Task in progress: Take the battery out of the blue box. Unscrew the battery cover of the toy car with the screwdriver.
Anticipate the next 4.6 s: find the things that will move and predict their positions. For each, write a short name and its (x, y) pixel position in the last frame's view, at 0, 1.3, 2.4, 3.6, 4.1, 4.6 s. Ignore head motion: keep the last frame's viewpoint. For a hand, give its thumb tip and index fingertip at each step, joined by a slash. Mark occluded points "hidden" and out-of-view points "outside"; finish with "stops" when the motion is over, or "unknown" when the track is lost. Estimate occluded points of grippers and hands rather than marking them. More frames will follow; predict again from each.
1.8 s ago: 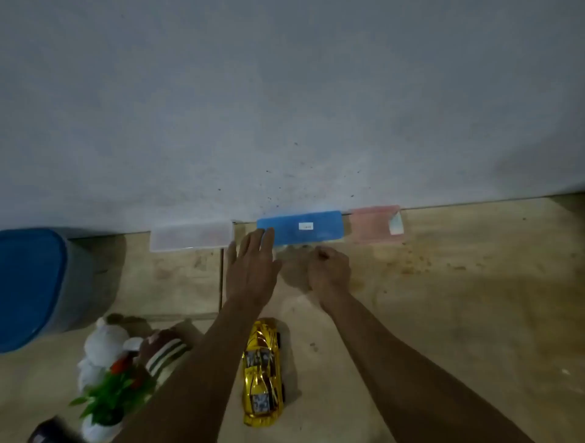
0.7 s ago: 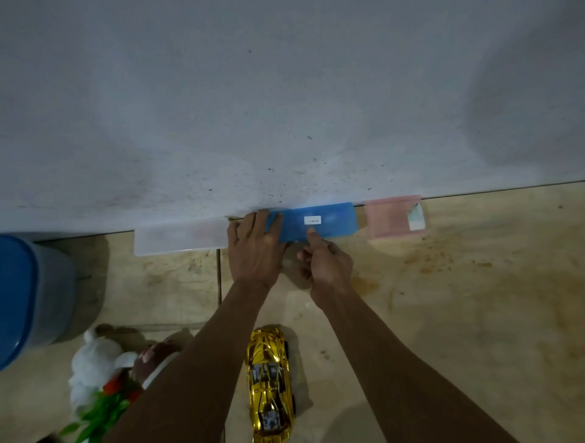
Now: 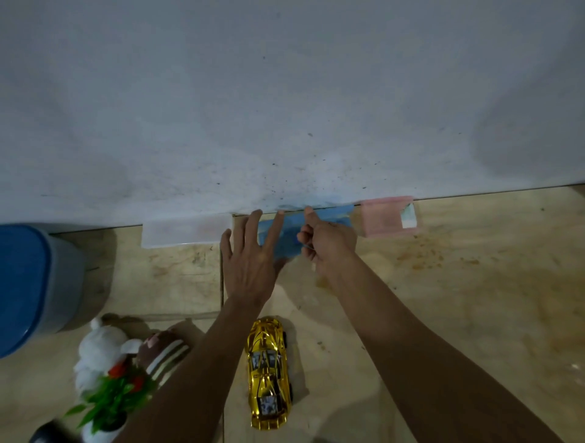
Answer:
bunch of three blue batteries: hidden (309, 247) hidden (326, 279) stops
left hand: (285, 260)/(272, 214) (283, 259)/(271, 200) (284, 258)/(275, 199) (279, 261)/(271, 233) (282, 241)/(268, 228) (231, 264)/(222, 236)
right hand: (305, 209)/(303, 225) (295, 251)/(316, 239) (309, 272)/(311, 257) (326, 247)/(331, 230) (322, 236)/(328, 221) (280, 259)/(279, 243)

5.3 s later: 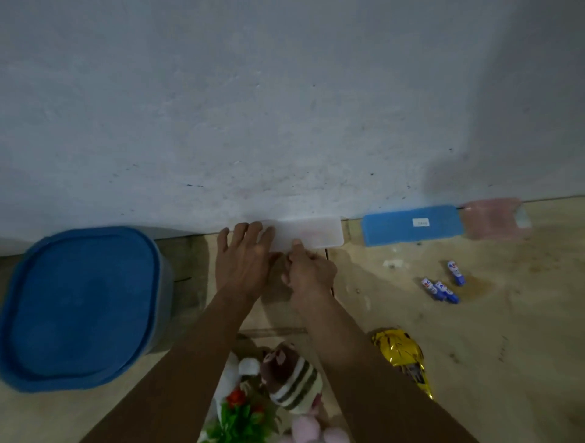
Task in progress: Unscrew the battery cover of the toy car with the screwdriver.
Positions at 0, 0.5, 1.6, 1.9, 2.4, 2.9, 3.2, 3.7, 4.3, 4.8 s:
gold toy car: (405, 361) (405, 361) (405, 361) (405, 361) (405, 361) (409, 372) (409, 374) outside outside outside
red and clear screwdriver: hidden hidden (281, 256) (312, 242) (490, 309) outside outside outside outside outside
left hand: (275, 256)/(265, 233) (271, 257)/(262, 229) (275, 270)/(258, 212) (276, 271)/(257, 211) (389, 306)/(355, 257) (454, 412)/(433, 362) (454, 417)/(439, 366) outside/(575, 404) outside outside
right hand: (293, 240)/(286, 255) (295, 231)/(289, 248) (288, 248)/(292, 246) (304, 241)/(309, 238) (486, 288)/(494, 286) (573, 356)/(583, 353) outside outside outside unknown

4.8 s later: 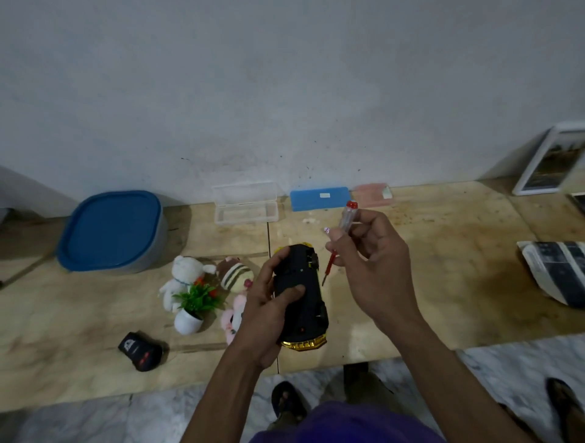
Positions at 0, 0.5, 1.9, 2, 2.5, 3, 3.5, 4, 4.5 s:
gold toy car: (301, 297) (316, 271) (303, 283) (303, 282) (302, 283) (305, 286) (303, 294) (296, 296) (294, 295)
red and clear screwdriver: (339, 242) (357, 209) (326, 220) (326, 218) (325, 218) (326, 222) (325, 227) (348, 210) (304, 262)
black battery cover: (301, 294) (315, 266) (303, 275) (302, 273) (302, 273) (304, 277) (303, 288) (295, 292) (285, 291)
left hand: (302, 292)/(294, 250) (318, 268)/(304, 218) (308, 279)/(292, 226) (308, 278)/(292, 225) (307, 279)/(292, 224) (308, 285)/(292, 229) (319, 309)/(290, 237) (314, 322)/(283, 240) (309, 323)/(284, 239)
right hand: (335, 229)/(343, 217) (349, 208)/(379, 164) (322, 218)/(342, 170) (320, 218)/(339, 169) (321, 216)/(337, 167) (319, 220)/(334, 166) (320, 221)/(331, 166) (329, 211)/(324, 188) (285, 272)/(280, 261)

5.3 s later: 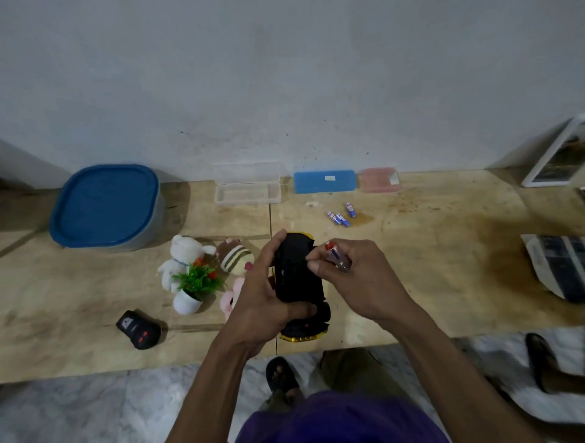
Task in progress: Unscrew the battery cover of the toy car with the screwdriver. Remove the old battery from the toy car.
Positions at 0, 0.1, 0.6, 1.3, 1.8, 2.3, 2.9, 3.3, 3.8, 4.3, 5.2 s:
gold toy car: (300, 287) (305, 283) (291, 246) (287, 253) (286, 253) (283, 270) (291, 274) (302, 249) (299, 247) (289, 262) (274, 276)
red and clear screwdriver: (339, 258) (343, 252) (353, 225) (332, 247) (345, 251) (358, 273) hidden hidden hidden hidden (352, 268)
black battery cover: (300, 280) (306, 275) (332, 242) (319, 265) (329, 272) stops
blue and white battery: hidden hidden (286, 236) (282, 244) (281, 243) (279, 259) (288, 262) (298, 239) (298, 233) (298, 232) (282, 256)
blue and white battery: hidden hidden (289, 243) (285, 250) (284, 250) (282, 267) (289, 272) (300, 249) (297, 246) (287, 260) hidden
blue and white battery: hidden hidden (292, 250) (288, 257) (287, 257) (284, 275) (291, 281) (301, 258) (300, 255) (290, 268) (280, 276)
left hand: (311, 315)/(292, 237) (316, 311)/(295, 234) (306, 262)/(272, 210) (299, 271)/(269, 220) (298, 271)/(268, 217) (297, 292)/(269, 230) (303, 299)/(281, 229) (318, 275)/(289, 202) (313, 272)/(288, 201) (299, 290)/(278, 218) (281, 316)/(264, 228)
right hand: (313, 263)/(308, 262) (318, 260)/(313, 258) (339, 234)/(339, 236) (320, 256)/(322, 251) (338, 259)/(336, 259) (351, 264)/(353, 264) (339, 245)/(337, 239) (319, 244)/(310, 234) (313, 231)/(310, 230) (309, 227)/(307, 226) (260, 271)/(264, 277)

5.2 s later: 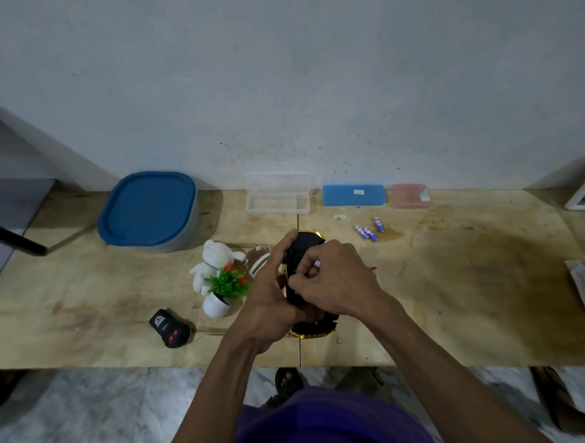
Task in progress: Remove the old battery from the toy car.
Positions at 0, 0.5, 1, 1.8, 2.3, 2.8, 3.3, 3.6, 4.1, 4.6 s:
gold toy car: (308, 284) (312, 283) (301, 265) (297, 272) (300, 271) (300, 280) (310, 290) (329, 282) (325, 280) (325, 279)
blue and white battery: (317, 264) hidden hidden (347, 277) (345, 278) (330, 269) (392, 273) (402, 272) (416, 270) (428, 268)
blue and white battery: hidden hidden hidden hidden (342, 281) (327, 271) hidden hidden hidden hidden
blue and white battery: (313, 285) (308, 289) (302, 273) (300, 275) (303, 277) (297, 280) hidden hidden hidden hidden
left hand: (313, 324)/(300, 237) (315, 316)/(303, 236) (312, 296)/(287, 219) (311, 300)/(279, 227) (314, 302)/(286, 225) (313, 310)/(286, 232) (319, 316)/(302, 250) (345, 300)/(320, 249) (340, 296)/(320, 245) (337, 299)/(316, 248)
right hand: (295, 278)/(298, 284) (297, 265)/(299, 267) (324, 257)/(311, 265) (323, 261)/(311, 267) (314, 275)/(312, 265) (305, 261)/(300, 253) (384, 237)/(383, 254) (393, 244)/(398, 261) (385, 234)/(396, 247) (413, 236)/(424, 252)

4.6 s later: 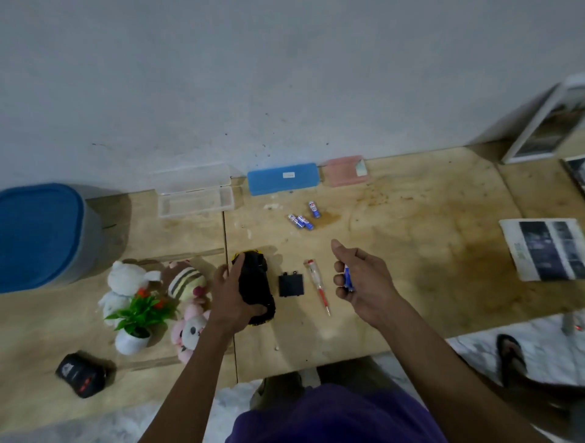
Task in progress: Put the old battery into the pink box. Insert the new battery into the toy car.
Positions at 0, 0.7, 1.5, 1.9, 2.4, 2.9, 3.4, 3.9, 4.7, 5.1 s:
pink plastic box: (346, 171) (346, 171) (356, 168) (358, 163) (356, 162) (359, 162) (354, 169) (356, 166) (353, 170) (353, 170)
gold toy car: (255, 287) (250, 274) (250, 274) (250, 274) (250, 274) (250, 274) (250, 274) (250, 274) (257, 284) (261, 282)
blue and white battery: (348, 278) hidden hidden hidden (358, 170) (341, 170) stops
blue and white battery: hidden hidden hidden hidden (363, 171) (345, 169) stops
blue and white battery: hidden hidden hidden hidden (367, 172) (351, 169) stops
left hand: (267, 310)/(239, 255) (342, 187)/(334, 168) (347, 185)/(337, 172) (348, 185)/(338, 156) (352, 184)/(340, 143) (346, 181)/(338, 150) (344, 185)/(336, 172) (342, 182)/(340, 168) (272, 283)/(234, 261) (280, 285)/(240, 256)
right hand: (330, 241)/(342, 260) (369, 178)/(369, 181) (363, 173)/(358, 182) (365, 154)/(364, 162) (367, 162)/(367, 155) (377, 156)/(378, 142) (369, 186)/(368, 173) (370, 179)/(369, 166) (288, 220)/(291, 209) (286, 220)/(298, 220)

